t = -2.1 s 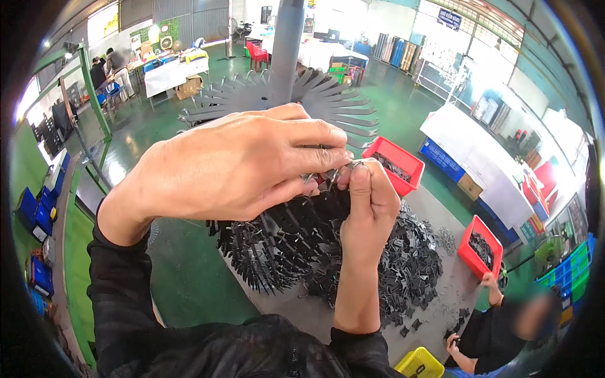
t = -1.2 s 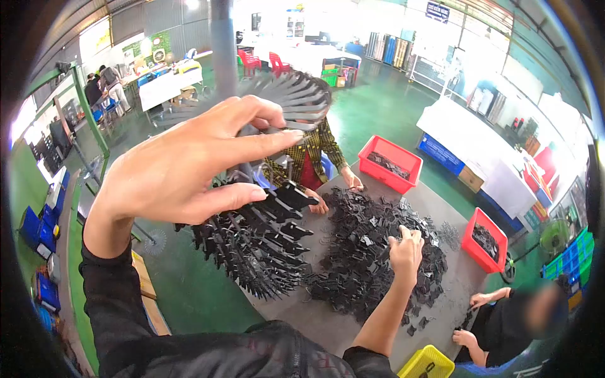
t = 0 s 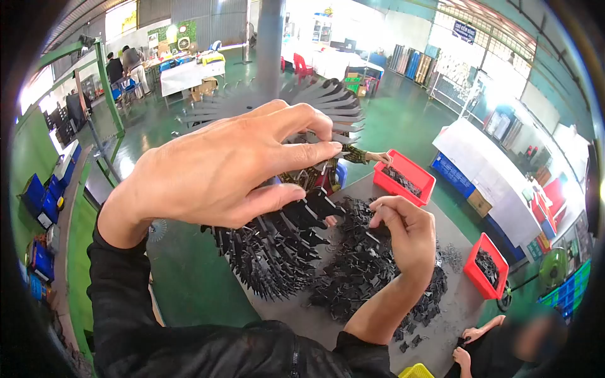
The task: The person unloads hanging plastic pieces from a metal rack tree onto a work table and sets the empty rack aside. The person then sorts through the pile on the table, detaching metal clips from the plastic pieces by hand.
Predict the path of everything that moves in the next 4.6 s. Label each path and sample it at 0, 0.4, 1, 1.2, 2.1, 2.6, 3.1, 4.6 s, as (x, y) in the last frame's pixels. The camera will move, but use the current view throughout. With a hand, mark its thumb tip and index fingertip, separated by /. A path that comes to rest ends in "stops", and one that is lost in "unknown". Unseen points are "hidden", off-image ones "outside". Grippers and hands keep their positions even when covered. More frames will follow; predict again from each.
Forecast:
metal rack tree: (268, 104) (271, 105) (264, 165) (284, 185) (256, 110) (270, 104) (283, 108) (274, 103)
string of black plastic pieces: hidden (329, 205) (403, 229) (427, 263) hidden hidden hidden hidden
string of black plastic pieces: hidden hidden hidden hidden (317, 207) (379, 219) hidden hidden
left hand: (281, 191)/(342, 148) (279, 198)/(327, 159) (268, 170)/(306, 147) (266, 170)/(300, 138) (259, 195)/(312, 162) (282, 188)/(339, 148) (290, 220)/(342, 165) (280, 203)/(334, 165)
right hand: (388, 200)/(380, 195) (335, 178)/(328, 164) (419, 199)/(410, 198) (449, 241)/(441, 238) (321, 175)/(316, 164) (389, 192)/(380, 191) (344, 177)/(337, 164) (336, 171)/(332, 159)

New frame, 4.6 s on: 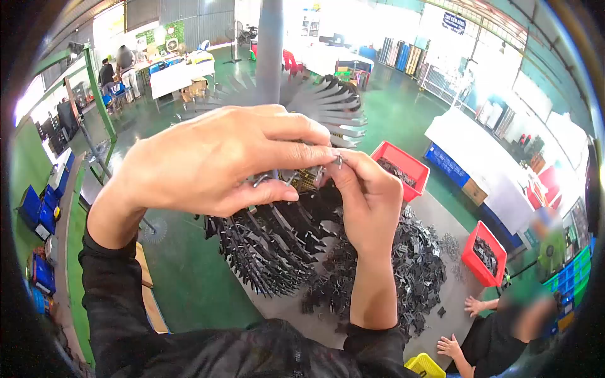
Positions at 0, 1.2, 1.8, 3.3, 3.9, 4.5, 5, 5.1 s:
metal rack tree: (269, 99) (274, 93) (288, 103) (264, 134) (255, 131) (236, 90) (246, 91) (251, 88)
string of black plastic pieces: hidden hidden hidden hidden hidden (314, 197) (365, 210) (363, 216)
left hand: (280, 200)/(332, 159) (283, 202)/(334, 158) (282, 189)/(332, 166) (280, 160)/(310, 126) (253, 170)/(302, 118) (261, 186)/(300, 153) (286, 177)/(311, 145) (294, 179)/(317, 134)
right hand: (334, 166)/(329, 153) (358, 185)/(350, 178) (345, 177)/(335, 169) (341, 284)/(358, 289) (275, 334)/(302, 360) (319, 167)/(312, 154) (372, 175)/(362, 178) (371, 184)/(362, 188)

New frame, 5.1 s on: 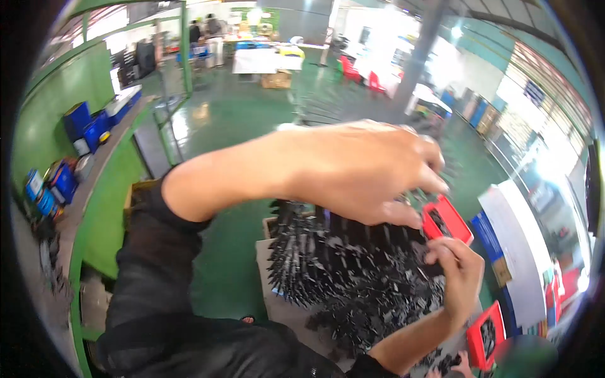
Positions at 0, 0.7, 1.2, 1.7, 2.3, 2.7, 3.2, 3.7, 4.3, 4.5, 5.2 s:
metal rack tree: (395, 118) (414, 139) (382, 221) (397, 185) (404, 126) (397, 116) (401, 128) (379, 112) (402, 122) (399, 125) (407, 125)
string of black plastic pieces: hidden (425, 239) (454, 281) hidden hidden hidden hidden hidden hidden hidden hidden
string of black plastic pieces: hidden hidden hidden hidden (408, 229) (423, 237) hidden hidden hidden hidden hidden
string of black plastic pieces: hidden hidden hidden hidden hidden hidden (408, 235) (452, 264) hidden hidden hidden
left hand: (407, 217)/(435, 184) (394, 221)/(443, 208) (377, 207)/(425, 185) (390, 219)/(442, 170) (382, 204)/(433, 189) (373, 210)/(439, 189) (379, 208)/(427, 197) (378, 187)/(424, 167) (378, 190)/(426, 183) (376, 190)/(422, 187) (390, 208)/(450, 186)
right hand: (448, 240)/(438, 240) (439, 212)/(430, 207) (476, 264)/(469, 259) (449, 295)/(458, 283) (434, 198)/(429, 187) (437, 213)/(434, 205) (422, 206)/(416, 197) (470, 248)/(467, 245) (421, 197)/(417, 182) (424, 197)/(417, 188) (435, 203)/(430, 190)

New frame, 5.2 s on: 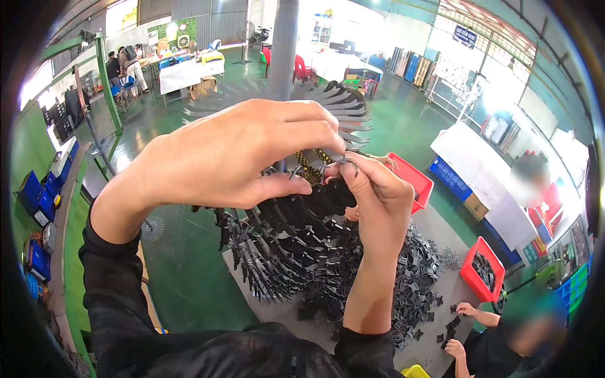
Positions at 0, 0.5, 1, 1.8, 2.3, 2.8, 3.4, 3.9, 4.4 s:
metal rack tree: (281, 99) (275, 151) (291, 204) (279, 101) (265, 92) (279, 110) (293, 177) (278, 106) (271, 104)
string of black plastic pieces: (336, 197) (382, 232) (442, 312) hidden hidden hidden hidden hidden hidden
string of black plastic pieces: hidden hidden hidden (327, 197) (358, 193) (344, 202) hidden hidden hidden
string of black plastic pieces: hidden hidden hidden hidden hidden hidden hidden (325, 194) (360, 213)
left hand: (293, 187)/(349, 145) (288, 169)/(315, 144) (275, 170)/(314, 145) (269, 175)/(323, 155) (276, 177)/(328, 130) (274, 176)/(317, 157) (291, 191)/(342, 157) (281, 178)/(324, 153) (280, 171)/(322, 144)
right hand: (348, 167)/(340, 155) (408, 205)/(402, 199) (454, 301)/(455, 298) (336, 165)/(327, 161) (365, 167)/(356, 161) (363, 169)/(351, 167) (405, 209)/(409, 198) (331, 161)/(322, 155) (374, 185)/(366, 182)

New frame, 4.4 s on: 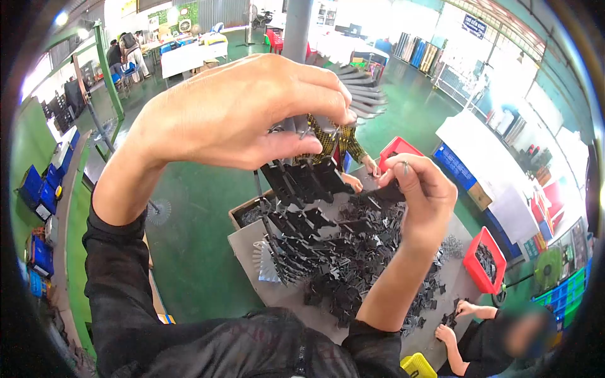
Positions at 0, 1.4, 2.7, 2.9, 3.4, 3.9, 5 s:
metal rack tree: (293, 76) (307, 95) (325, 85) (316, 85) (314, 187) (299, 144) (268, 168)
string of black plastic pieces: hidden (364, 202) (377, 206) (398, 216) (459, 308) hidden hidden
left hand: (301, 150)/(349, 121) (274, 157)/(366, 152) (289, 153)/(374, 148) (284, 136)/(364, 133) (292, 123)/(339, 93) (264, 116)/(345, 105) (270, 131)/(344, 109)
right hand: (398, 168)/(389, 165) (369, 167)/(363, 165) (389, 171)/(378, 171) (416, 186)/(408, 186) (480, 297)/(475, 293) (416, 234)/(420, 219) (364, 136)/(356, 124)

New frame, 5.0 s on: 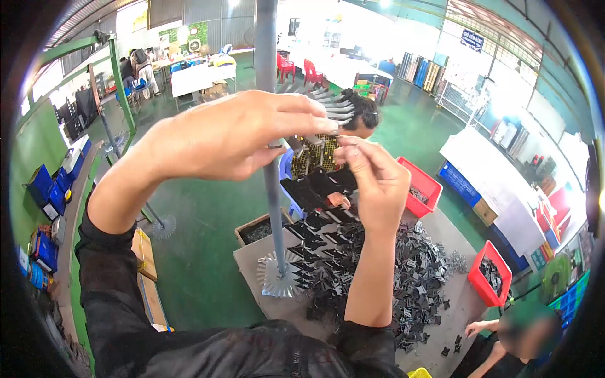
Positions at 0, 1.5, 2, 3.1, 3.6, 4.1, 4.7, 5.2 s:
metal rack tree: (271, 175) (285, 194) (254, 227) (286, 219) (288, 223) (265, 249) (226, 221) (128, 154)
string of black plastic pieces: hidden (328, 207) (370, 209) (361, 234) hidden hidden hidden hidden
left hand: (274, 146)/(330, 128) (288, 166)/(332, 157) (332, 201)/(334, 184) (324, 172)/(363, 165) (322, 159)/(365, 160) (274, 181)/(312, 180) (150, 172)/(168, 163) (118, 129)/(123, 119)
right hand: (351, 151)/(345, 140) (340, 181)/(335, 165) (391, 179)/(387, 173) (393, 188)/(373, 204) (438, 198)/(422, 210) (403, 242)/(410, 243) (237, 163)/(247, 159) (134, 133)/(139, 137)

